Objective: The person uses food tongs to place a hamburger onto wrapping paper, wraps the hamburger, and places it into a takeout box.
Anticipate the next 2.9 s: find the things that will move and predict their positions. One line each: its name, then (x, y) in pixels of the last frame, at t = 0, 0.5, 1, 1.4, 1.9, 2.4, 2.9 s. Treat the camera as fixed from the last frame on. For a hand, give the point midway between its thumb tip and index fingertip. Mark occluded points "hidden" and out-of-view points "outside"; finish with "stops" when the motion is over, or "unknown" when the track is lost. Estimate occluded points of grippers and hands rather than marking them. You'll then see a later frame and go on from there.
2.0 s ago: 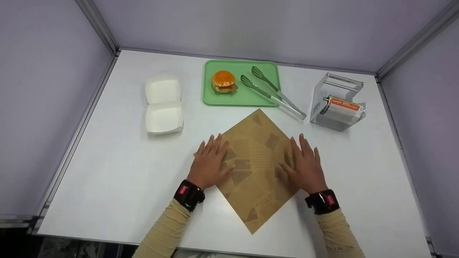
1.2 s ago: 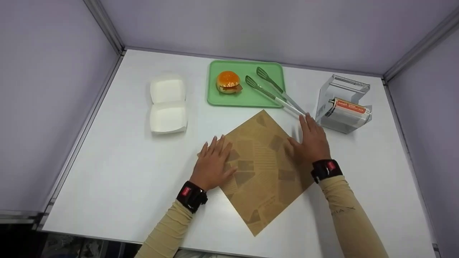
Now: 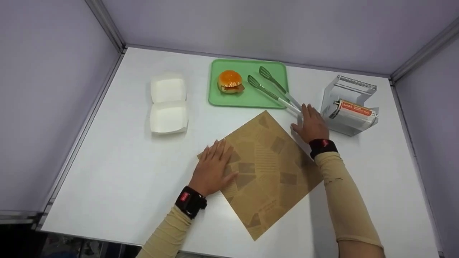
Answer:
metal food tongs: (283, 96) (282, 96) (281, 99) (281, 100) (280, 100) (277, 101) (277, 103)

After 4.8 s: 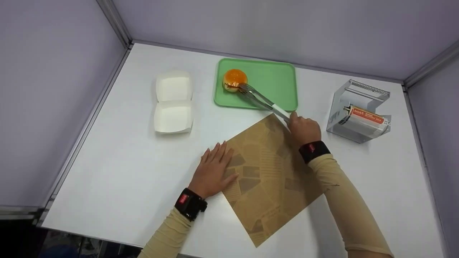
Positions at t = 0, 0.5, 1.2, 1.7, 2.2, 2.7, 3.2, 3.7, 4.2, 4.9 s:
metal food tongs: (271, 106) (276, 107) (293, 116) (300, 134) (314, 146) (324, 160) (327, 174) (324, 182) (322, 184) (330, 177)
hamburger with orange bun: (235, 80) (238, 79) (253, 85) (255, 103) (265, 117) (272, 133) (273, 151) (270, 161) (268, 163) (270, 158)
right hand: (293, 120) (298, 121) (321, 133) (328, 148) (344, 162) (354, 173) (359, 186) (358, 192) (355, 193) (362, 187)

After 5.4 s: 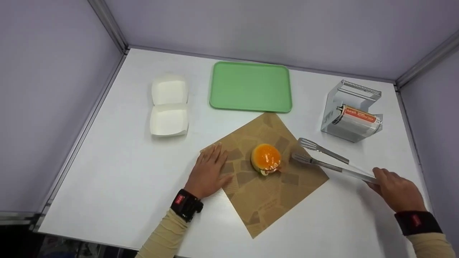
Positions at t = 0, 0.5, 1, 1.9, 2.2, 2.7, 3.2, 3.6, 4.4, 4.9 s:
metal food tongs: (340, 164) (328, 147) (314, 132) (294, 109) (288, 107) stops
right hand: (370, 175) (346, 168) (326, 153) (304, 129) (300, 125) (299, 119) (301, 111) (292, 117) (285, 136) (288, 139)

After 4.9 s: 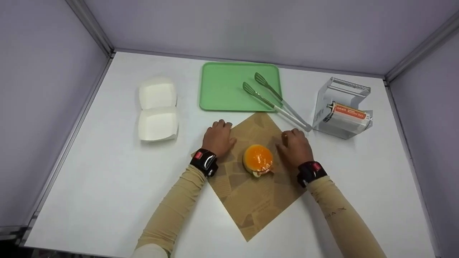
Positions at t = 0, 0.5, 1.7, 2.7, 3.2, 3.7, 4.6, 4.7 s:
hamburger with orange bun: (258, 160) (258, 160) (258, 160) (258, 160) (258, 160) (261, 149) (261, 153) (261, 153)
left hand: (234, 131) (235, 135) (236, 133) (241, 129) (244, 128) (245, 130) (243, 140) (243, 141)
right hand: (279, 139) (279, 138) (279, 138) (288, 133) (286, 131) (287, 132) (278, 144) (276, 145)

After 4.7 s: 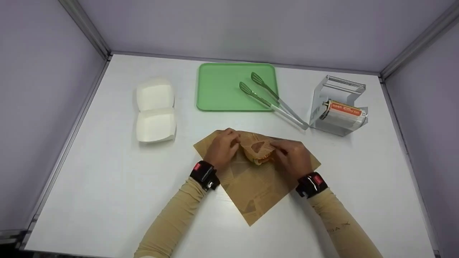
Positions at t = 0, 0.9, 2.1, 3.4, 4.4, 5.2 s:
brown printed wrapping paper: (256, 168) (256, 171) (257, 168) (258, 167) (258, 157) (258, 155)
left hand: (241, 140) (253, 147) (258, 154) (258, 155) (261, 157) (257, 159)
right hand: (273, 144) (270, 153) (283, 185) (279, 185) (278, 176) (278, 172)

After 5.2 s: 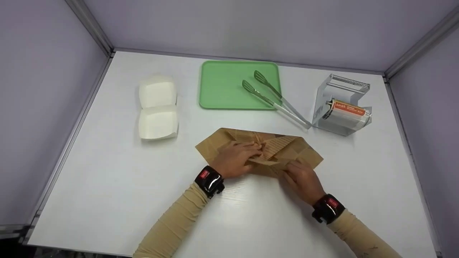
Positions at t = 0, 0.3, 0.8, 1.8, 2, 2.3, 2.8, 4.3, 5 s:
left hand: (259, 158) (257, 153) (259, 151) (259, 143) (259, 141) (261, 140) (263, 137) (261, 142) (265, 140)
right hand: (281, 171) (280, 168) (281, 164) (282, 150) (284, 145) (280, 153) (263, 159) stops

